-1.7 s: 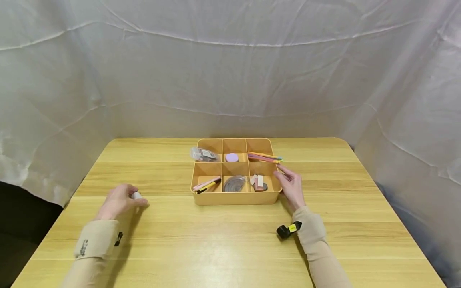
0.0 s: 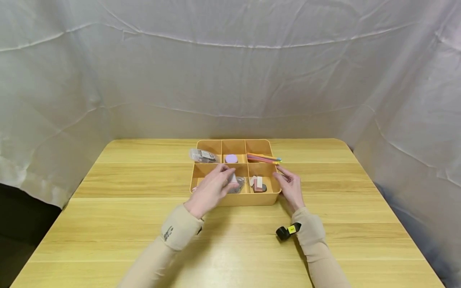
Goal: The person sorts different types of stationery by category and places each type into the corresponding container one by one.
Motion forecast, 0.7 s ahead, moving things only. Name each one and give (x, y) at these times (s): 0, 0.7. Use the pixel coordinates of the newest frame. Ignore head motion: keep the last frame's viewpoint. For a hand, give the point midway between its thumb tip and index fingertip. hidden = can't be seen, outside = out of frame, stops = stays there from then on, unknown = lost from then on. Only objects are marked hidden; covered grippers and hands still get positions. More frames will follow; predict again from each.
small white eraser: (233, 178) (259, 179)
left hand: (239, 178) (262, 177)

